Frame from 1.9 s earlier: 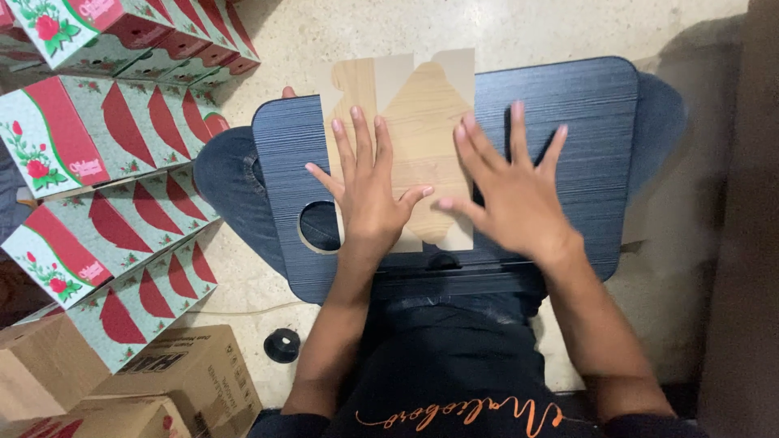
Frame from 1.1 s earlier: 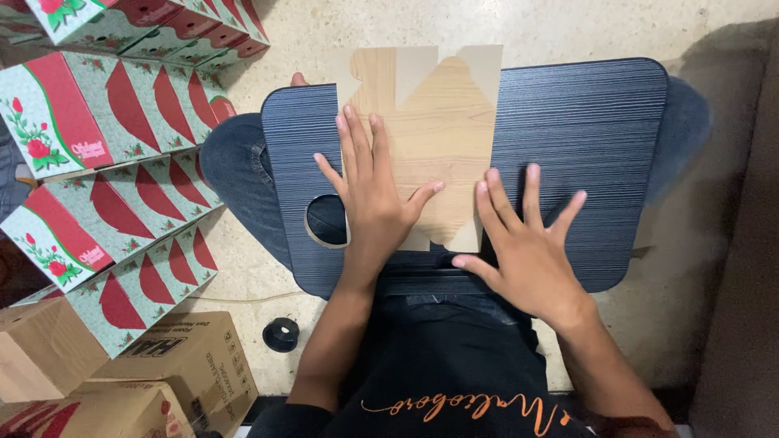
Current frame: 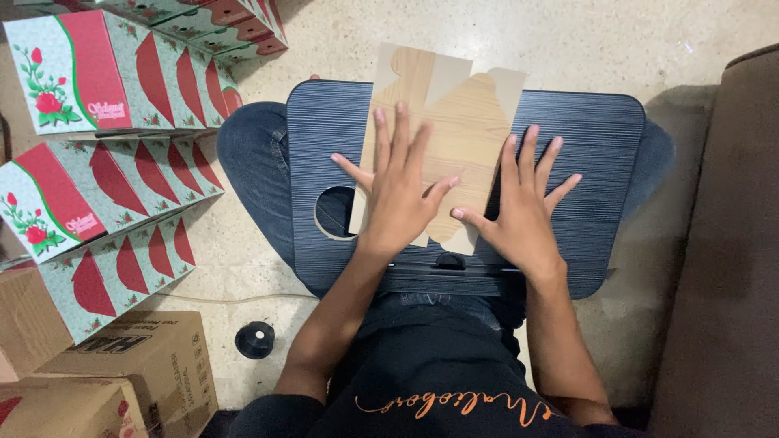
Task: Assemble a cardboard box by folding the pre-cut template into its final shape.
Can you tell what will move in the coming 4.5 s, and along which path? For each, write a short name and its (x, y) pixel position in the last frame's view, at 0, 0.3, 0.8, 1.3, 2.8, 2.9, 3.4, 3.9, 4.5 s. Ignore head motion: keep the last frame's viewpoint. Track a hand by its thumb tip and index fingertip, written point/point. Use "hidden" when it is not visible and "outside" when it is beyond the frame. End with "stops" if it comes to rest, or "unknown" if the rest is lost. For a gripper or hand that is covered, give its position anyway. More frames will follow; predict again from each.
wood-grain cardboard box template: (438, 148) (442, 143) (453, 143) (505, 86) (500, 103) (503, 107) (534, 119) stops
left hand: (458, 181)/(424, 116) (462, 161)/(447, 89) (460, 132)/(452, 58) (452, 123)/(499, 101) (478, 201)/(485, 196) (476, 200)/(488, 199) (466, 215)/(486, 207) (450, 223)/(482, 190) (450, 231)/(481, 192)
right hand: (451, 212)/(516, 134) (448, 209)/(518, 136) (453, 204)/(508, 141) (495, 198)/(521, 145) (466, 241)/(469, 225) (466, 241)/(470, 226) (464, 237)/(462, 228) (468, 229)/(458, 219) (501, 196)/(488, 194)

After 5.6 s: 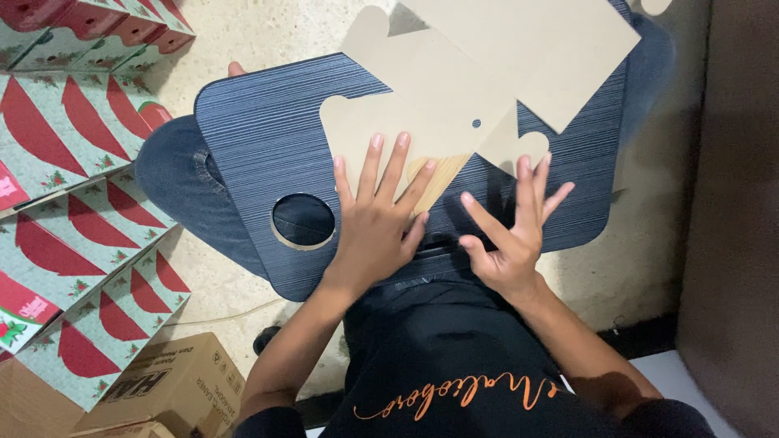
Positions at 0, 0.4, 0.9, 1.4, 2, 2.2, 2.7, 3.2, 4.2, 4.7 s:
wood-grain cardboard box template: (487, 58) (490, 89) (493, 87) (493, 86) (483, 67) (467, 72) (445, 87) (456, 91) (451, 107) (451, 109)
left hand: (425, 215)/(435, 163) (403, 233)/(423, 192) (407, 210)/(423, 189) (408, 213)/(421, 190) (412, 227)/(424, 175) (436, 247)/(427, 179) (445, 206)/(440, 149) (403, 195)/(447, 155) (393, 211)/(462, 173) (446, 196)/(470, 158)
right hand: (461, 241)/(463, 199) (450, 220)/(452, 192) (468, 190)/(459, 183) (508, 155)/(497, 150) (450, 188)/(465, 137) (439, 201)/(438, 148) (479, 177)/(539, 114) (513, 171)/(570, 115) (549, 201)/(599, 124) (477, 235)/(503, 155)

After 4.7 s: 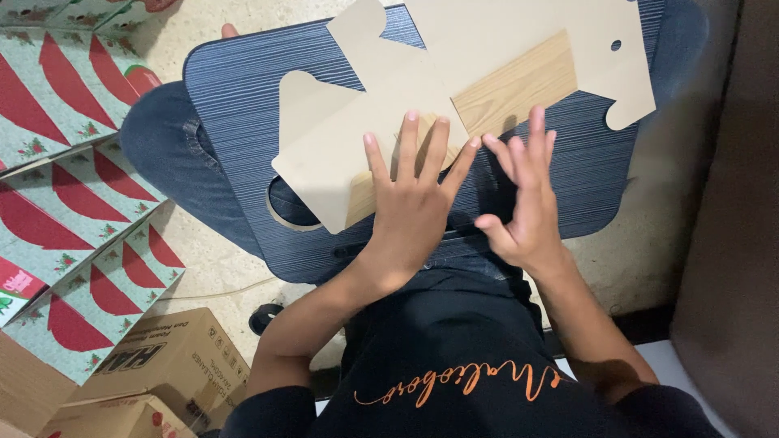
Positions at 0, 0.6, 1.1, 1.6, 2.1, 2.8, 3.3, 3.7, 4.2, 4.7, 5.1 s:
wood-grain cardboard box template: (460, 85) (461, 87) (464, 84) (459, 72) (461, 73) (452, 63) (430, 70) (372, 95) (352, 128) stops
left hand: (449, 179)/(478, 139) (438, 175)/(475, 142) (415, 177)/(462, 149) (384, 187)/(425, 157) (407, 191)/(428, 151) (399, 188)/(418, 153) (322, 192)/(357, 156) (473, 201)/(497, 170) (449, 215)/(460, 147) (434, 174)/(446, 147) (414, 177)/(455, 149)
right hand: (482, 223)/(515, 138) (485, 187)/(535, 107) (506, 151)/(572, 72) (498, 118)/(552, 53) (412, 227)/(432, 152) (483, 187)/(494, 94) (486, 140)/(520, 80) (480, 190)/(489, 151) (510, 215)/(553, 107) (514, 220)/(554, 105) (520, 219)/(563, 111)

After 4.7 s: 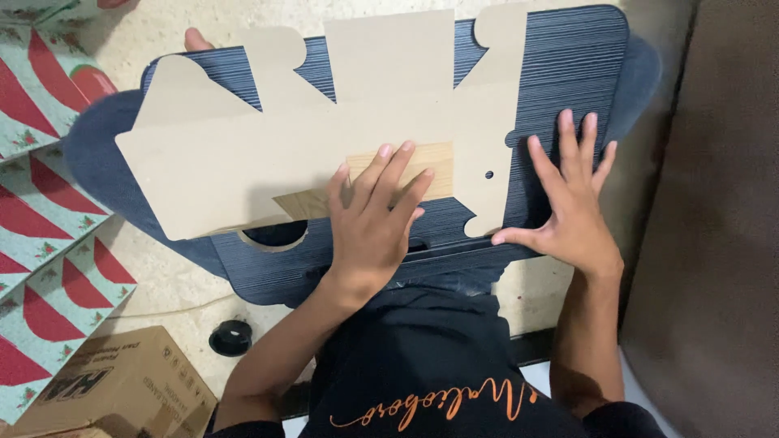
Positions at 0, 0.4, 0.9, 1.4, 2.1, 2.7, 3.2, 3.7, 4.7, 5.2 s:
wood-grain cardboard box template: (335, 148) (336, 147) (340, 146) (342, 146) (371, 151) (375, 134) (389, 118) (406, 94) (409, 105) (394, 108)
left hand: (414, 197)/(427, 173) (394, 201)/(436, 176) (446, 235)/(475, 188) (446, 232)/(464, 191) (448, 200)/(473, 143) (441, 163)/(460, 112) (453, 155)/(476, 99) (484, 127)/(517, 68) (470, 90)/(500, 41) unknown
right hand: (490, 243)/(530, 136) (496, 242)/(538, 144) (500, 168)/(525, 134) (500, 180)/(496, 147) (536, 61)/(565, 21) (503, 87)/(563, 21) (511, 63)/(536, 23) (585, 23)/(598, 39) (431, 176)/(474, 103) (402, 209)/(450, 138)

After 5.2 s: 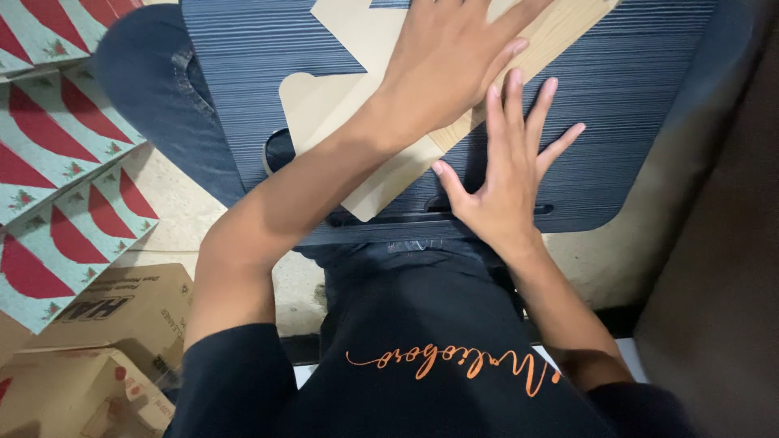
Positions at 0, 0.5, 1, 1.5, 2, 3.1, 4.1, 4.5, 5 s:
wood-grain cardboard box template: (438, 43) (432, 36) (444, 42) (456, 44) (449, 65) (508, 7) outside stops
right hand: (431, 160)/(495, 84) (387, 189)/(450, 122) (420, 156)/(522, 85) (471, 97)/outside (493, 175)/(544, 112) (395, 226)/(399, 182) (493, 200)/(547, 168) (508, 188)/(582, 135) (521, 184)/(551, 164)

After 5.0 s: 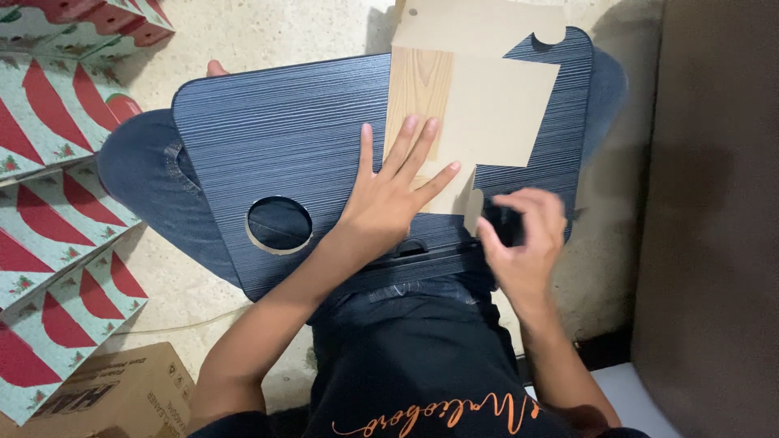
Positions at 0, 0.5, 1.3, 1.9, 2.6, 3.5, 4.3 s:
wood-grain cardboard box template: (465, 71) (450, 68) (484, 92) (501, 96) (492, 99) (488, 104) (483, 107)
left hand: (410, 192)/(457, 162) (444, 203)/(447, 147) (420, 220)/(448, 168) (415, 216)/(451, 176) (408, 217)/(462, 173) (413, 223)/(450, 174) (415, 218)/(441, 162)
right hand: (475, 221)/(493, 202) (459, 221)/(456, 211) (489, 156)/(527, 110) (593, 160)/(615, 122) (460, 236)/(476, 194) (470, 167)/(530, 108) (416, 227)/(473, 152)

